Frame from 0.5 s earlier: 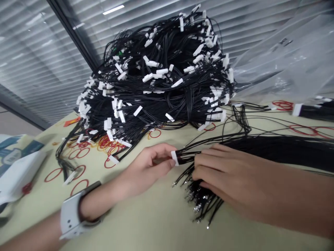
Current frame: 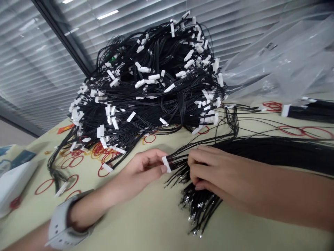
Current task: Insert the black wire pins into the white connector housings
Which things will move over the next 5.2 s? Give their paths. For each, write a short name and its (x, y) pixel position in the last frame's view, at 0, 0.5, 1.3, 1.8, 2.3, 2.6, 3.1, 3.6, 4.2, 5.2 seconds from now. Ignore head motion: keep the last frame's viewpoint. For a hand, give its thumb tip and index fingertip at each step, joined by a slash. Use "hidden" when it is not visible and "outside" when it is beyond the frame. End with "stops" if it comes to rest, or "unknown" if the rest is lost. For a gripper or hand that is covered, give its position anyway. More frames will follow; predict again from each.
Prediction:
white connector housing with attached black wires: (166, 164) (169, 167) (171, 172) (171, 173) (172, 174) (172, 175) (174, 173) (181, 188) (184, 194) (170, 165)
left hand: (170, 165)/(172, 164) (173, 168)/(175, 168) (175, 175)/(177, 174) (175, 175)/(177, 174) (176, 178)/(179, 176) (174, 180)/(179, 180) (175, 177)/(183, 169) (175, 181)/(177, 172) (173, 185)/(177, 182) (164, 167)/(174, 155)
right hand: (202, 178)/(203, 188) (193, 167)/(189, 175) (195, 171)/(195, 179) (193, 173)/(192, 181) (193, 176)/(190, 183) (191, 174)/(190, 181) (190, 171)/(190, 177) (194, 171)/(192, 177) (212, 194)/(211, 211) (191, 180)/(192, 186)

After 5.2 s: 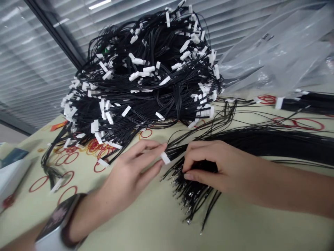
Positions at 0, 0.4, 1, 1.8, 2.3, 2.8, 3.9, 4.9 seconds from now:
white connector housing with attached black wires: (165, 158) (173, 170) (163, 154) (164, 158) (165, 160) (163, 154) (165, 158) (168, 163)
black wire with metal pin: hidden hidden (183, 157) (183, 157) (182, 159) (185, 156) (184, 168) (183, 164)
left hand: (160, 161)/(170, 148) (160, 174)/(172, 165) (164, 159)/(167, 156) (167, 160)/(168, 161) (168, 163)/(170, 165) (166, 156)/(168, 156) (169, 161)/(170, 164) (170, 168)/(174, 169)
right hand: (186, 172)/(187, 178) (190, 174)/(186, 179) (186, 156)/(187, 164) (190, 158)/(187, 165) (190, 158)/(185, 165) (188, 156)/(185, 153) (188, 165)/(190, 171) (187, 161)/(194, 170)

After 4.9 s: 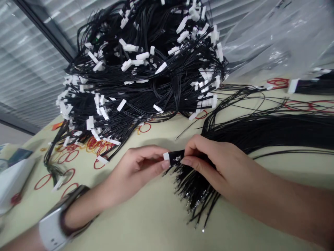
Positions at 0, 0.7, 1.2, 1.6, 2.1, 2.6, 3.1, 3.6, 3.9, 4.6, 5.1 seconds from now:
white connector housing with attached black wires: (166, 158) (166, 156) (168, 158) (168, 161) (169, 161) (169, 163) stops
left hand: (169, 163)/(173, 164) (169, 162)/(174, 160) (171, 162)/(176, 160) (172, 164)/(177, 163) (172, 165)/(176, 164) (172, 167)/(177, 166) (173, 168)/(177, 166) (173, 167)/(176, 166) (173, 167)/(176, 167) (173, 170)/(177, 167) (174, 171)/(178, 167)
right hand: (186, 156)/(194, 165) (187, 153)/(188, 162) (189, 154)/(189, 162) (189, 156)/(187, 164) (188, 155)/(188, 164) (187, 158)/(186, 166) (186, 158)/(185, 166) (189, 162)/(187, 171) stops

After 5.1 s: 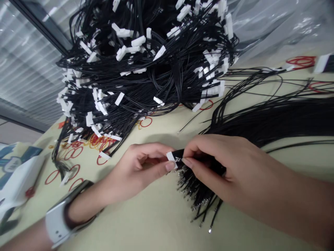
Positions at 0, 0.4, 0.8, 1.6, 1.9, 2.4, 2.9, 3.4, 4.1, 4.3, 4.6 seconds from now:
white connector housing with attached black wires: (171, 160) (171, 159) (171, 160) (172, 159) (173, 160) (171, 155) (175, 163) (170, 156) (171, 157) (171, 156) (167, 153)
black wire with metal pin: (183, 158) (183, 159) (183, 157) (180, 156) (179, 161) (183, 154) (183, 158) (181, 157) (187, 147) (190, 142) (196, 136)
left hand: (175, 166)/(180, 162) (175, 167)/(180, 163) (175, 166)/(180, 163) (177, 166)/(179, 164) (178, 166)/(183, 166) (175, 160)/(179, 157) (179, 170)/(184, 167) (176, 162)/(179, 159) (177, 162)/(179, 160) (177, 158)/(178, 159) (172, 156)/(173, 157)
right hand: (189, 158)/(192, 164) (190, 159)/(190, 167) (188, 156)/(189, 163) (195, 156)/(189, 160) (199, 159)/(189, 165) (200, 160)/(182, 154) (198, 164)/(186, 162) (199, 163)/(181, 157) (195, 149)/(194, 155) (200, 148)/(191, 139) (204, 137)/(196, 138)

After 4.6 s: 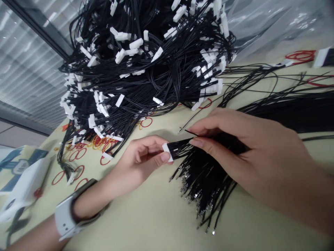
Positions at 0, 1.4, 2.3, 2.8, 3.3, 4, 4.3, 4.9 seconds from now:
white connector housing with attached black wires: (168, 152) (168, 156) (170, 157) (172, 164) (167, 150) (167, 153) (166, 150) (165, 149)
black wire with metal pin: (194, 135) (185, 155) (183, 157) (182, 167) (182, 153) (182, 154) hidden hidden
left hand: (172, 154)/(173, 155) (175, 159)/(175, 158) (174, 161)/(177, 159) (177, 170)/(181, 169) (172, 153)/(178, 150) (171, 156)/(177, 155) (170, 151)/(176, 151) (170, 151)/(173, 152)
right hand: (202, 136)/(194, 136) (199, 156)/(189, 159) (204, 159)/(188, 163) (204, 165)/(190, 174) (199, 152)/(179, 150) (203, 158)/(182, 159) (205, 182)/(203, 185) (191, 152)/(198, 162)

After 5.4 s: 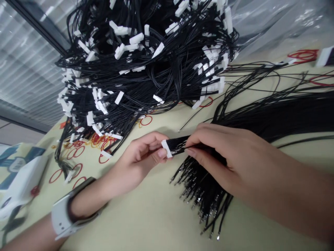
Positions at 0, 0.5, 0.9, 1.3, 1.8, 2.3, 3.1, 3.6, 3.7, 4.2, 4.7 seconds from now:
white connector housing with attached black wires: (166, 149) (167, 150) (168, 152) (169, 153) (169, 156) (170, 158) (171, 158) (173, 159) (175, 160) (175, 154) (166, 146)
black wire with metal pin: (185, 148) (186, 148) (187, 151) (187, 153) (186, 155) (186, 156) (185, 160) (187, 165) (189, 167) (185, 159) hidden
left hand: (171, 149)/(175, 150) (172, 152)/(176, 153) (172, 154)/(176, 155) (172, 157)/(180, 154) (173, 158)/(179, 157) (172, 160)/(177, 161) (174, 159)/(177, 162) (172, 164)/(179, 162) (173, 165)/(179, 166) (176, 159)/(183, 157) (168, 148)/(172, 148)
right hand: (193, 147)/(189, 154) (192, 147)/(191, 154) (193, 149)/(190, 155) (192, 150)/(188, 156) (192, 151)/(188, 157) (191, 152)/(188, 159) (193, 157)/(190, 165) (200, 161)/(192, 173) (200, 162)/(195, 176) (194, 156)/(187, 164) (215, 171)/(208, 179)

